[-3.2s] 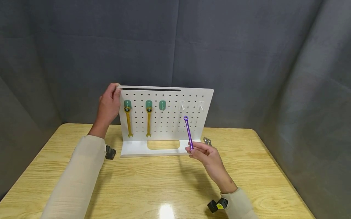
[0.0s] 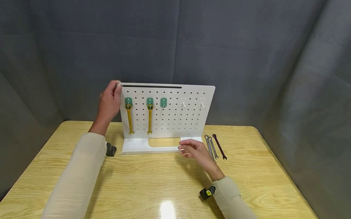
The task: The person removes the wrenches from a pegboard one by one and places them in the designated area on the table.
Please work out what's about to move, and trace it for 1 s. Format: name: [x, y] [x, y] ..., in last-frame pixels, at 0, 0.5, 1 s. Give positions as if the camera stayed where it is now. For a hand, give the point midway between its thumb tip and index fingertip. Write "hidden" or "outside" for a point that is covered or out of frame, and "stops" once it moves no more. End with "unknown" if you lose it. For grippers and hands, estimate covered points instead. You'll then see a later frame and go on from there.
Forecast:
right hand: [181, 142] [165, 129] [159, 121]

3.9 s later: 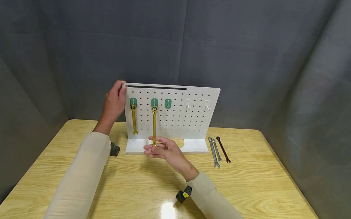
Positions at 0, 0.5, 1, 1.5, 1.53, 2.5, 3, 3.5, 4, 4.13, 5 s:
gold wrench: [155, 128] [155, 127] [155, 125] [160, 126] [161, 126] [186, 143] [199, 151] [219, 151] [231, 152] [233, 152] [229, 150]
right hand: [151, 142] [151, 140] [152, 139] [157, 139] [158, 140] [186, 152] [207, 156] [224, 155] [235, 155] [235, 154] [234, 151]

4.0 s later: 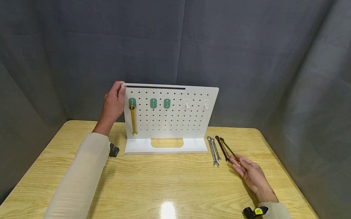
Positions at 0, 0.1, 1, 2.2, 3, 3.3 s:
right hand: [234, 154] [234, 153] [233, 150] [215, 149] [173, 143] unknown

